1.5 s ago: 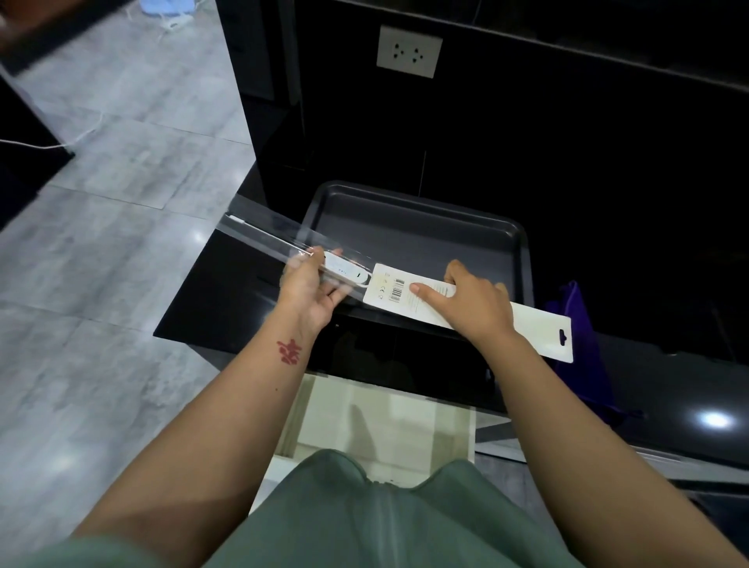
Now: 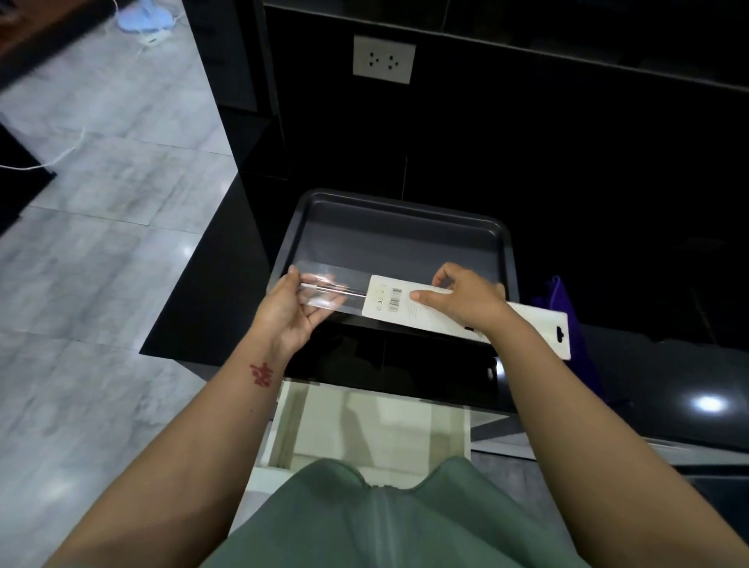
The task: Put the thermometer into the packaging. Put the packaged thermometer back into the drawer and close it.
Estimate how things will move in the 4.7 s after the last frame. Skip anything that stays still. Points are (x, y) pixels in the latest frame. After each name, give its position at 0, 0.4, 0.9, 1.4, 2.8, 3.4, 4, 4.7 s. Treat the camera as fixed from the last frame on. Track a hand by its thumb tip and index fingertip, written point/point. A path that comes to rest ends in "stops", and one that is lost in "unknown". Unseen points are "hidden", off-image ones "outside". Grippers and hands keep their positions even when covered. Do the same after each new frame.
digital probe thermometer in clear plastic blister: (353, 295) (341, 280) hidden hidden (383, 359) (399, 473) (371, 442) (370, 442)
white cardboard packaging card: (465, 316) (441, 290) (409, 283) (398, 279) (371, 354) (386, 473) (362, 444) (364, 443)
left hand: (297, 269)/(317, 281) (287, 260)/(307, 268) (313, 257)/(346, 266) (326, 265)/(330, 252) (339, 351)/(338, 343) (352, 476)/(317, 438) (360, 446)/(349, 428) (355, 441)/(335, 420)
right hand: (412, 286)/(435, 287) (500, 259)/(535, 262) (482, 256)/(498, 251) (438, 274)/(458, 263) (415, 403)/(430, 339) (441, 514)/(441, 453) (397, 466)/(401, 419) (410, 449)/(417, 418)

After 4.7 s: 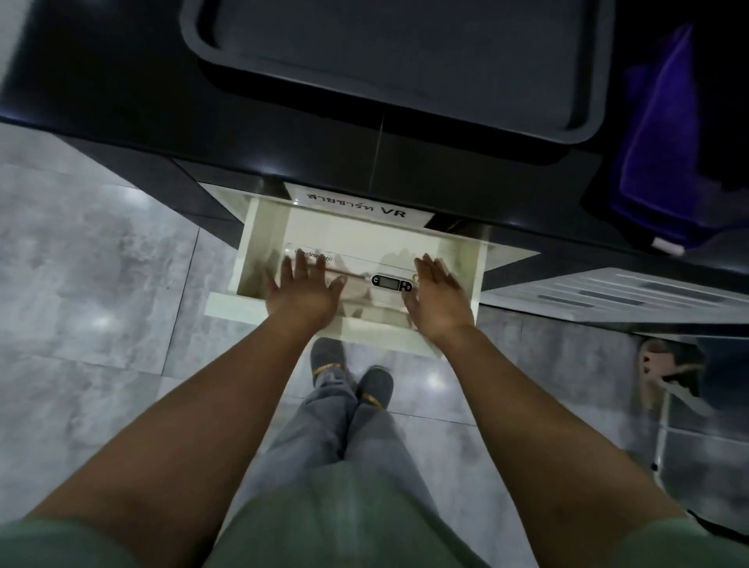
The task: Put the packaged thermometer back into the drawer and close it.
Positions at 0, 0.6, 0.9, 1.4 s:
white drawer: (357, 276) (356, 287) (355, 286) (361, 243)
left hand: (340, 274)/(318, 251) (267, 301)/(246, 326) (275, 290)/(292, 290) (276, 222)/(302, 236)
right hand: (407, 287)/(420, 255) (483, 255)/(530, 199) (478, 238)/(535, 187) (474, 238)/(538, 187)

